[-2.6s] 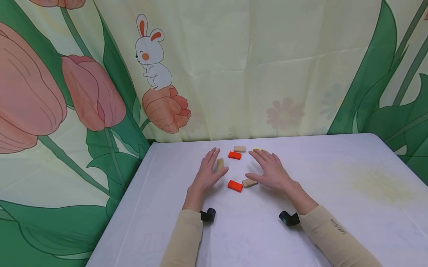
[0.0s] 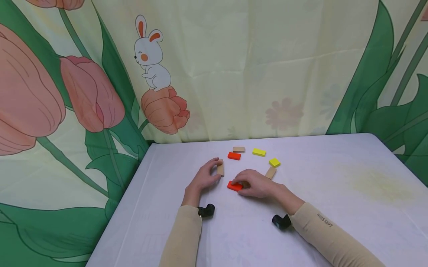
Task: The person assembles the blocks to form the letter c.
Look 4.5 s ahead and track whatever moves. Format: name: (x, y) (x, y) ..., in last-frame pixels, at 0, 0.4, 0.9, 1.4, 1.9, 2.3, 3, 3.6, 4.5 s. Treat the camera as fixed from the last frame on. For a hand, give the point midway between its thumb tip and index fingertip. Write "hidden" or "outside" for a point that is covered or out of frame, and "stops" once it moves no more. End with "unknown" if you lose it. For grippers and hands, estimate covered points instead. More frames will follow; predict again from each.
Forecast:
plain wooden block: (221, 168) (223, 169) (228, 169) (231, 169) stops
left hand: (224, 169) (227, 170) (232, 170) stops
right hand: (237, 190) (240, 189) (244, 187) (246, 186) (245, 186) (243, 186) stops

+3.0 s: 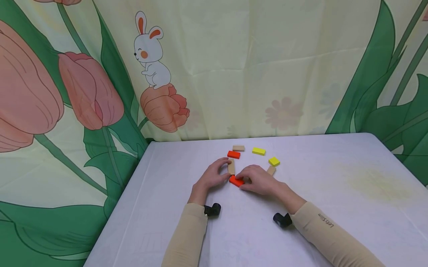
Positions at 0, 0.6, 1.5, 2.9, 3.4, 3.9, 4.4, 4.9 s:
right hand: (240, 185) (240, 185) (240, 185) (249, 176) (257, 176) (261, 178) stops

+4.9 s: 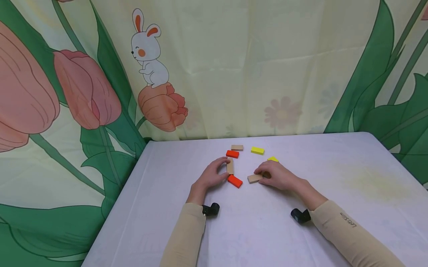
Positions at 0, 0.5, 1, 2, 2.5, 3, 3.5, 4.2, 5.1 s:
plain wooden block: (255, 178) (255, 177) (254, 179) (250, 187) stops
right hand: (259, 179) (260, 178) (259, 180) (254, 188) (256, 188) (257, 188) (257, 188) (258, 184) (266, 171)

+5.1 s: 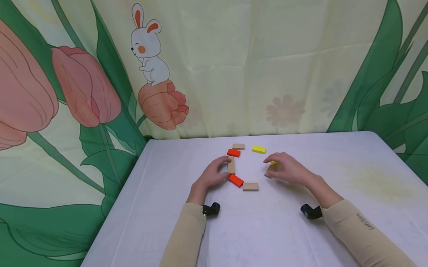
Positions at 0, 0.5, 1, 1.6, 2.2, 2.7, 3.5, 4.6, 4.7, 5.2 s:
plain wooden block: (271, 171) (270, 171) (271, 171) (270, 171) (269, 172) (269, 177) (265, 182) stops
right hand: (268, 170) (271, 173) (272, 173) (272, 174) (271, 175) (270, 180) (266, 185) (267, 185) (267, 185) (270, 186)

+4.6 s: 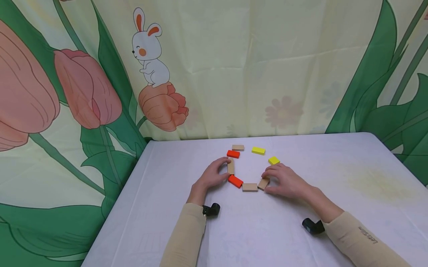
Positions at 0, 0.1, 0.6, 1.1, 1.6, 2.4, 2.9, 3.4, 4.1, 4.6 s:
right hand: (266, 185) (267, 186) (270, 186) (271, 185) (272, 170) (275, 161) stops

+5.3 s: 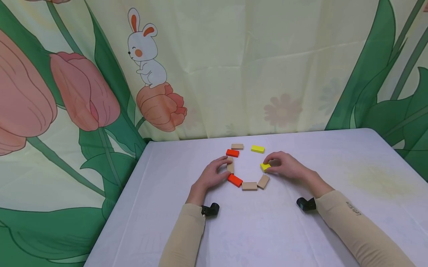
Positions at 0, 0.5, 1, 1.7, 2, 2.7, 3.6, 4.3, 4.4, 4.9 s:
right hand: (268, 169) (267, 171) (269, 171) (269, 172) (269, 172) (270, 172) (259, 157) (249, 147) (248, 146) (243, 145)

